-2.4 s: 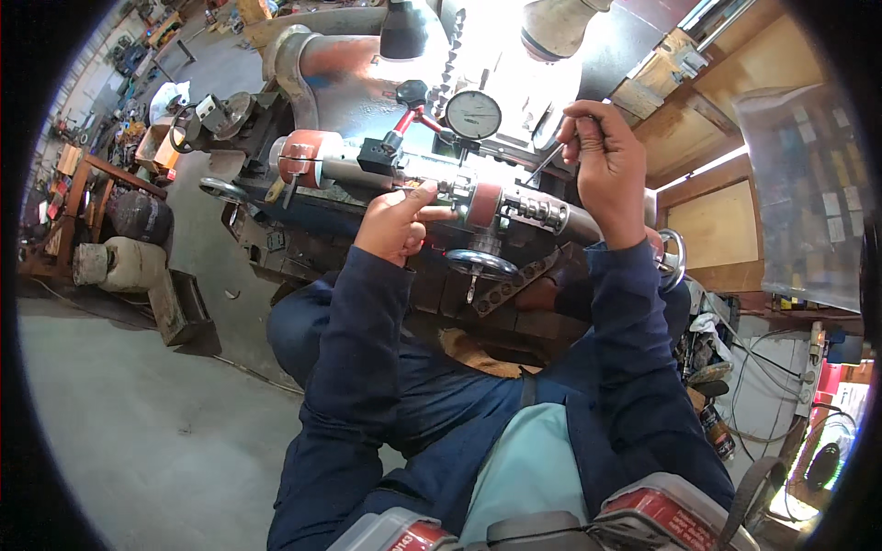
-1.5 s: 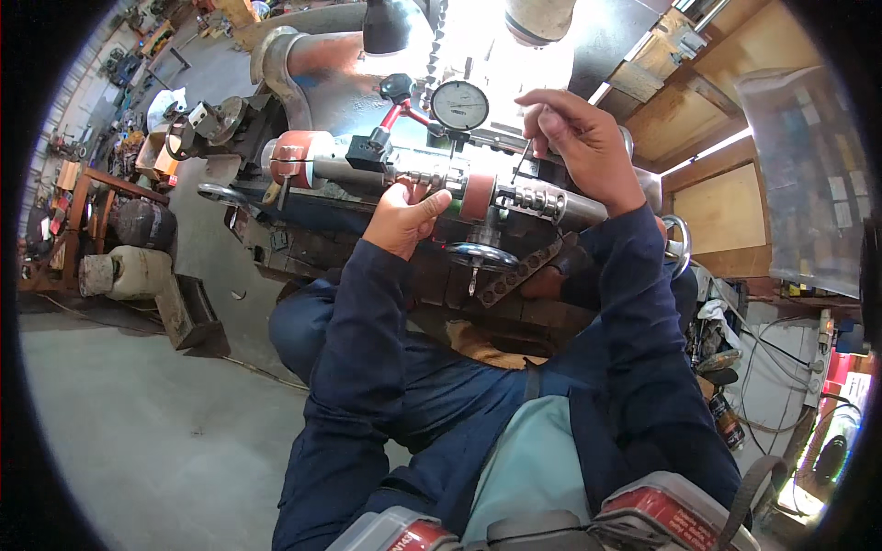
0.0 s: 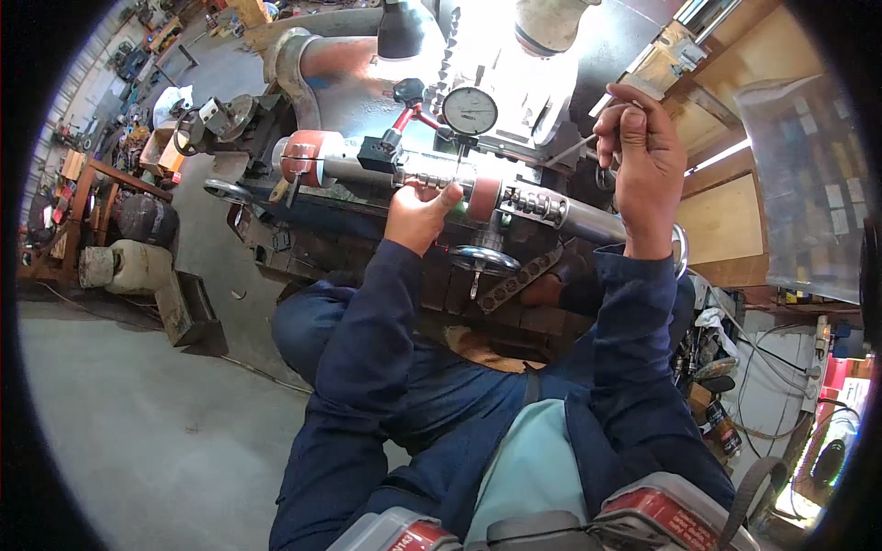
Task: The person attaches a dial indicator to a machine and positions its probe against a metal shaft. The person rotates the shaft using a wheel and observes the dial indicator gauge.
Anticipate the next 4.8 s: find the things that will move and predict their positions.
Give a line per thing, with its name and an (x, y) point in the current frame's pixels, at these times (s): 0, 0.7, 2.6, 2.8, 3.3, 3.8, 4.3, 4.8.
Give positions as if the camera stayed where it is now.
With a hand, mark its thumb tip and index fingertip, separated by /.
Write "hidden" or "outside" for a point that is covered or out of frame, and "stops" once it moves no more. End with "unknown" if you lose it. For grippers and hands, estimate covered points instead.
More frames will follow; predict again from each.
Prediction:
thin metal hex key: (571, 150) (549, 157) hidden hidden hidden hidden hidden hidden
left hand: (460, 184)/(447, 192) (414, 171)/(434, 199) (456, 192)/(450, 190) (455, 192)/(448, 190) (449, 193)/(444, 187) (454, 190)/(450, 187) (439, 175)/(438, 198) (433, 174)/(437, 193)
right hand: (633, 105)/(611, 91) (585, 111)/(571, 99) (524, 176)/(519, 174) (525, 173)/(525, 172) (531, 177)/(525, 174) (666, 176)/(673, 166) (678, 246)/(674, 234) (667, 289)/(668, 282)

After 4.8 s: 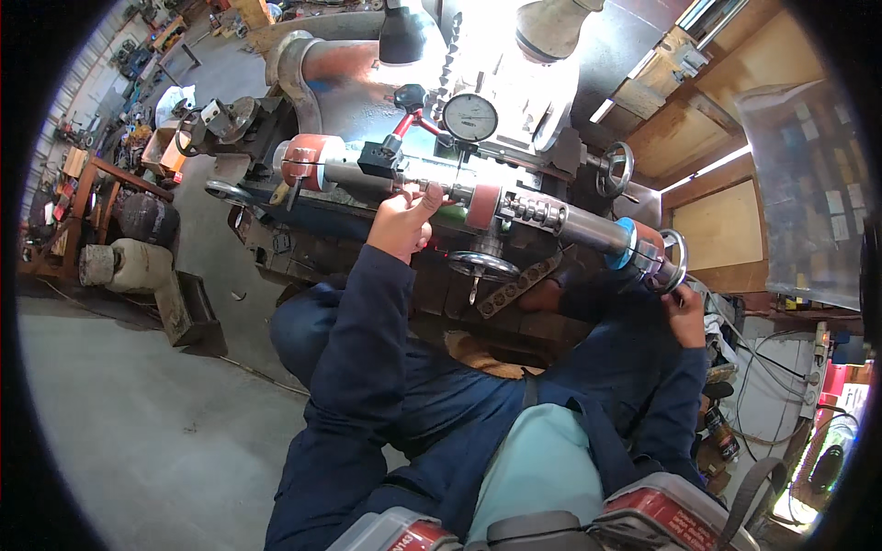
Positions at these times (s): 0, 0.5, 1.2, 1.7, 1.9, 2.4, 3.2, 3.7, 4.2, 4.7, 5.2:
left hand: (434, 179)/(438, 199) (439, 183)/(437, 196) (441, 182)/(436, 193) (441, 182)/(436, 194) (441, 181)/(435, 196) (448, 191)/(440, 198) (452, 198)/(443, 196) (454, 197)/(444, 196) (455, 197)/(443, 194) (451, 199)/(449, 182) (457, 198)/(451, 186)
right hand: (667, 296)/(668, 289) (696, 262)/(691, 258) (665, 261)/(660, 258) (675, 293)/(670, 289) (691, 278)/(682, 276) (710, 248)/(710, 236) (524, 181)/(520, 176) (524, 178)/(521, 175) (527, 177)/(524, 175) (529, 182)/(524, 177) (676, 205)/(686, 194)

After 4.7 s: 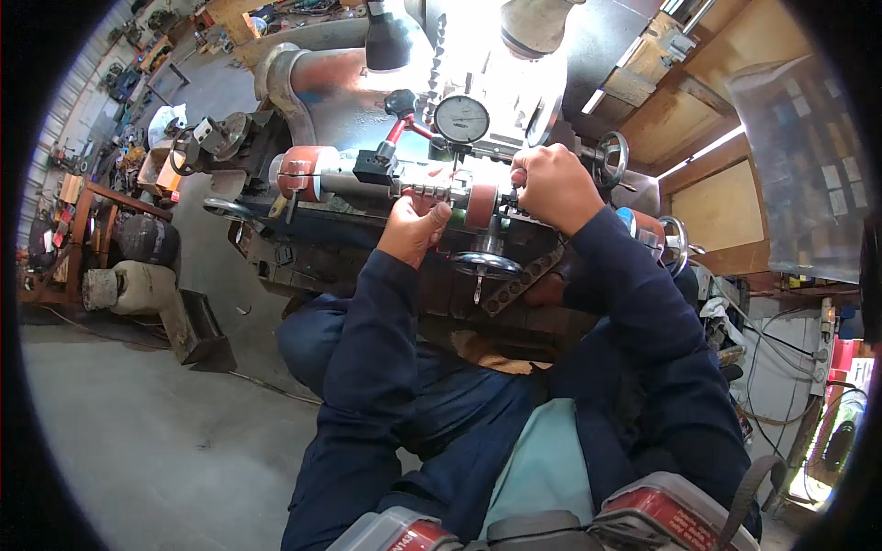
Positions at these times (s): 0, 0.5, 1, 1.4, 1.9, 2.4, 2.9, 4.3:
metal camshaft: (510, 202) (522, 206) stops
left hand: (448, 201)/(445, 184) (454, 200)/(448, 188) (439, 188)/(438, 214) (458, 252)/(453, 240) (460, 281)/(458, 272) (535, 286)/(518, 295) (529, 290)/(518, 283) (527, 289)/(515, 287)
right hand: (524, 179)/(519, 174) (672, 192)/(682, 180) (692, 245)/(691, 235) (671, 276)/(670, 267) (696, 253)/(691, 247) (674, 231)/(665, 231) (673, 285)/(670, 278) (537, 162)/(538, 164)

